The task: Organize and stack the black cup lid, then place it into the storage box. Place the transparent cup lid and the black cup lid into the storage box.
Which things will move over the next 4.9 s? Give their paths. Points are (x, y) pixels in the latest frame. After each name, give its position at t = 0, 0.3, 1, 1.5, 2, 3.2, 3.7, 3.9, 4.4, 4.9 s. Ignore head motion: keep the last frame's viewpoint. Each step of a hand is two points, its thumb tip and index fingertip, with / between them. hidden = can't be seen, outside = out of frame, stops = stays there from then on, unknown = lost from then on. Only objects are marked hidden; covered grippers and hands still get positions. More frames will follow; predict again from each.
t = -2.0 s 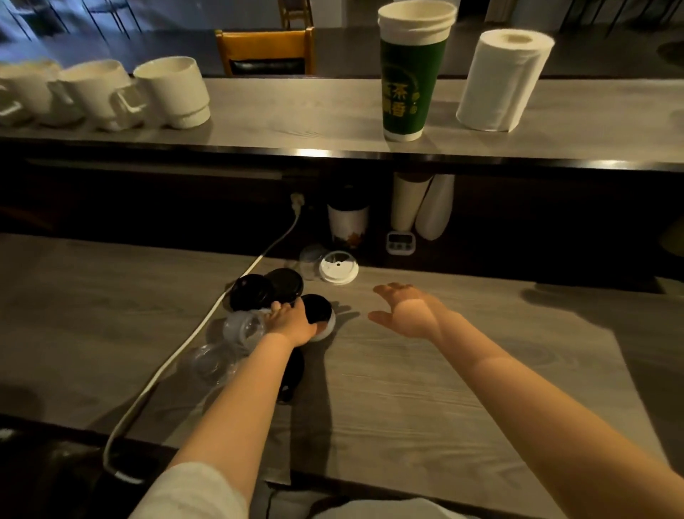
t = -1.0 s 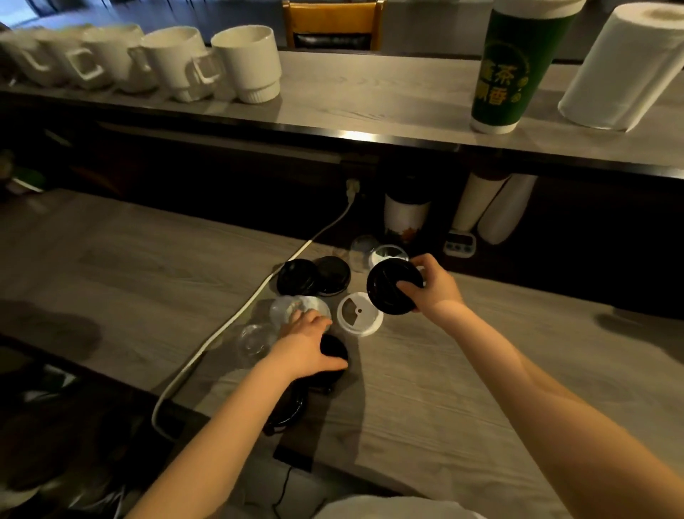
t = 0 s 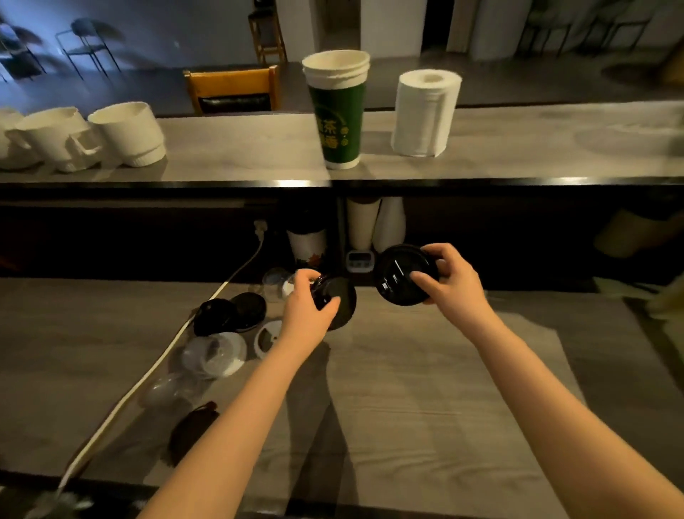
black cup lid: (405, 275) (571, 281) outside outside outside outside hidden hidden hidden hidden
black cup lid: (335, 301) (470, 285) outside outside outside outside hidden hidden hidden hidden
transparent cup lid: (208, 354) (208, 354) (208, 354) (208, 354) (208, 354) (208, 354) (208, 354) (208, 354) (215, 351) (211, 320)
left hand: (337, 295)/(320, 276) (475, 277)/(464, 253) outside outside outside (661, 326)/(622, 286) (415, 340)/(383, 313) (329, 350)/(304, 329) (224, 363)/(200, 325) (213, 335)/(193, 305)
right hand: (412, 273)/(418, 252) (580, 281)/(594, 257) outside outside outside outside (471, 326)/(460, 302) (384, 333)/(377, 305) (289, 353)/(289, 325) (264, 351)/(259, 314)

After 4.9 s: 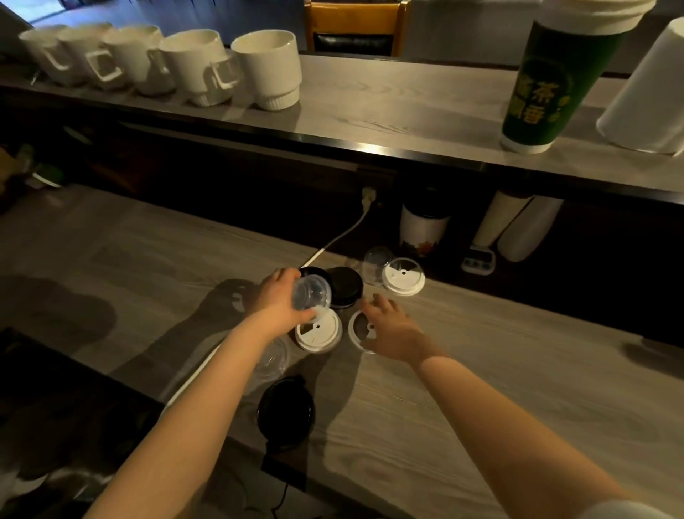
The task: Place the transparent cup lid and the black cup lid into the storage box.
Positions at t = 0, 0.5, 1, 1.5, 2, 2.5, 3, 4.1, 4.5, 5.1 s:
transparent cup lid: (311, 293) (344, 284) (353, 304) (382, 275) (384, 285) (383, 335) (386, 370) outside outside outside
transparent cup lid: (268, 358) (271, 354) (274, 349) (345, 285) (380, 289) (383, 336) (386, 372) outside outside outside
black cup lid: (285, 411) (285, 411) (285, 411) (285, 411) (285, 411) (285, 411) (300, 406) outside outside outside
left hand: (315, 313)/(298, 274) (331, 308)/(305, 247) (285, 362)/(269, 334) (360, 304)/(333, 248) (393, 317)/(360, 248) (318, 393)/(294, 345) (308, 433)/(288, 372) outside outside outside
right hand: (359, 340)/(358, 297) (342, 281)/(355, 259) (351, 308)/(366, 280) (370, 277)/(390, 260) (369, 293)/(386, 259) (385, 325)/(395, 302) (376, 368)/(399, 345) outside outside outside

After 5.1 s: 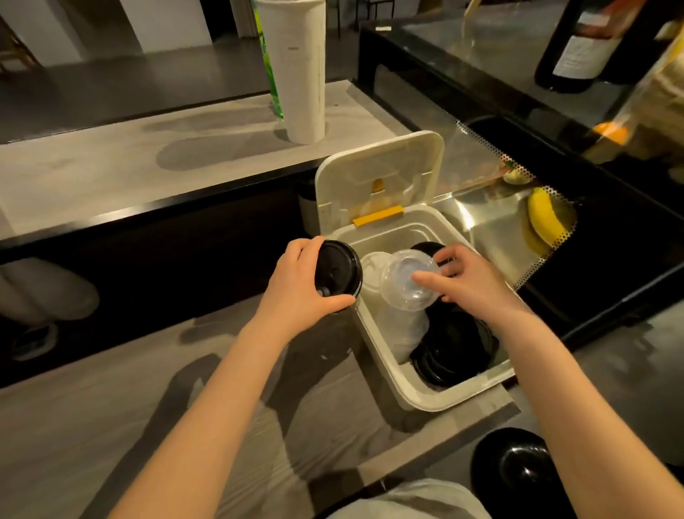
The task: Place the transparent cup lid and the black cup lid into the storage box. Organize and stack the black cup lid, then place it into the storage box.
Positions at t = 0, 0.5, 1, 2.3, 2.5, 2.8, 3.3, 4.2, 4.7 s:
transparent cup lid: (410, 279) (404, 312) (412, 309) (412, 309) (412, 309) (412, 309) hidden hidden hidden
transparent cup lid: (410, 279) (404, 312) (412, 309) (412, 309) (412, 309) (412, 309) hidden hidden hidden
black cup lid: (335, 271) (344, 281) (365, 252) (473, 340) (467, 353) (467, 353) hidden hidden hidden
left hand: (355, 297)/(323, 232) (362, 306)/(330, 243) (377, 277)/(352, 222) (413, 308)/(413, 286) (387, 295)/(387, 270) (266, 315)/(255, 286) outside outside outside
right hand: (410, 277)/(428, 262) (409, 296)/(429, 312) (435, 256)/(447, 274) (470, 312)/(472, 294) (433, 292)/(434, 268) (306, 304)/(304, 271) (39, 415)/(46, 375) outside outside

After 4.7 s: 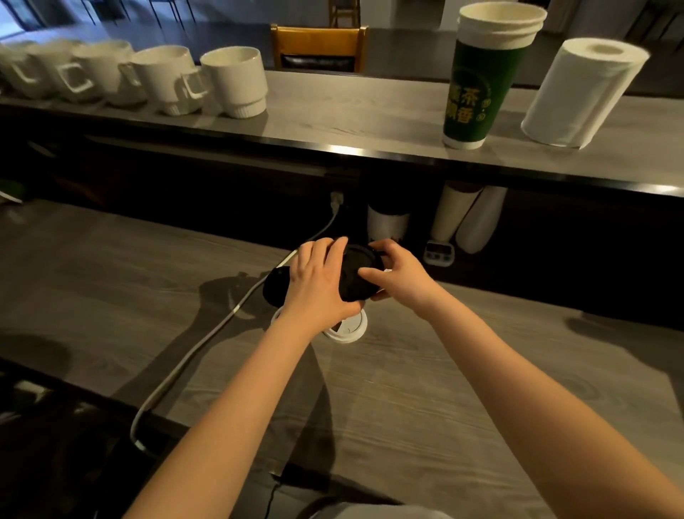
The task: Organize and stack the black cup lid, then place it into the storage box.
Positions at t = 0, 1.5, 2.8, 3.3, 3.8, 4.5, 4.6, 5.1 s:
black cup lid: (358, 272) (382, 256) (402, 294) (385, 283) (364, 290) (318, 277) (307, 274) (327, 277)
black cup lid: (279, 286) (279, 286) (330, 300) (361, 275) (344, 271) (314, 271) (304, 269) (325, 273)
white cup lid: (346, 324) (346, 324) (346, 324) (346, 324) (346, 324) (346, 324) (346, 324) (378, 311)
left hand: (363, 293)/(342, 232) (392, 290)/(354, 220) (337, 301)/(303, 288) (350, 277)/(349, 265) (353, 279)/(337, 266) (311, 276)/(304, 271) (301, 273)/(293, 267) (322, 272)/(312, 265)
right hand: (360, 269)/(366, 246) (395, 244)/(392, 241) (410, 290)/(418, 281) (398, 279)/(398, 262) (376, 281)/(376, 262) (360, 284)/(358, 271) (344, 319)/(350, 284) (369, 328)/(378, 287)

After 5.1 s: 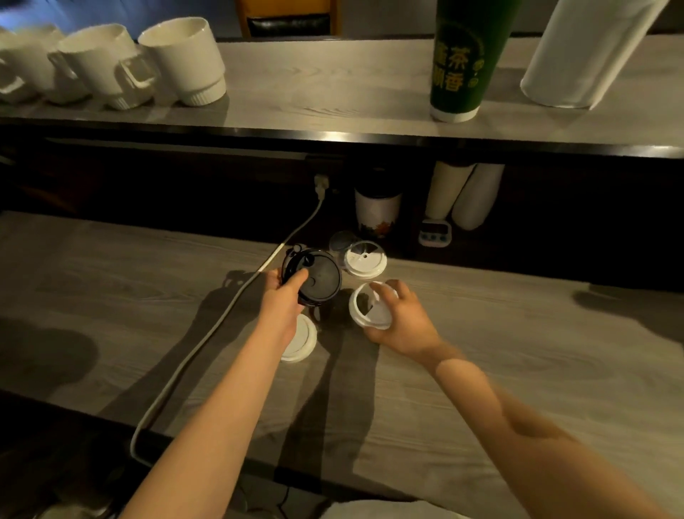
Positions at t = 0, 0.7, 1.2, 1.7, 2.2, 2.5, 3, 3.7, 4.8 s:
black cup lid: (314, 276) (661, 290) outside outside outside outside outside outside outside
black cup lid: (311, 274) (669, 286) outside outside outside outside outside outside outside
white cup lid: (373, 306) outside outside outside outside outside outside stops
left hand: (308, 272)/(297, 265) (630, 269)/(619, 258) outside outside outside outside outside outside outside
right hand: (364, 326)/(371, 280) outside outside outside outside outside outside outside outside

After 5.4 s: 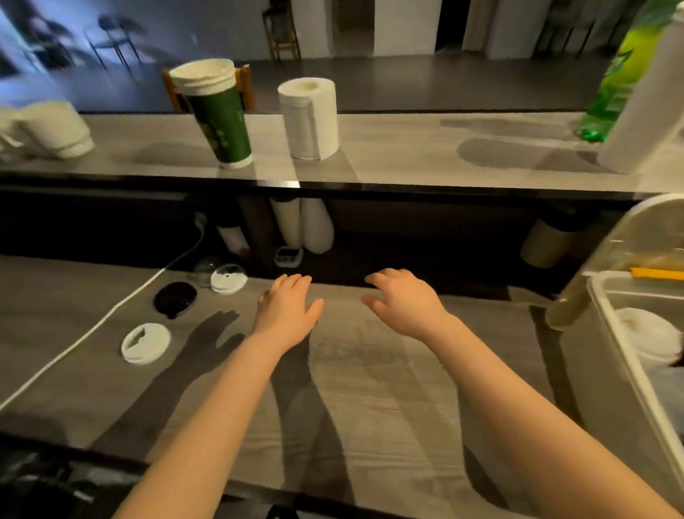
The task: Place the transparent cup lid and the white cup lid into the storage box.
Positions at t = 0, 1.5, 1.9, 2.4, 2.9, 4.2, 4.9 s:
white cup lid: (145, 344) (156, 279) (215, 268) (216, 271) (232, 257) (677, 314) hidden
transparent cup lid: (206, 270) (206, 270) (206, 270) (225, 278) (230, 270) (563, 297) outside
left hand: (319, 296)/(306, 272) (203, 311)/(187, 259) (213, 282)/(202, 256) (211, 291)/(206, 279) (224, 280)/(213, 253) (588, 318)/(563, 262) outside
right hand: (362, 293)/(365, 271) (203, 285)/(211, 275) (247, 277)/(257, 269) (246, 280)/(254, 273) (270, 266)/(283, 258) (658, 306)/(660, 294) outside

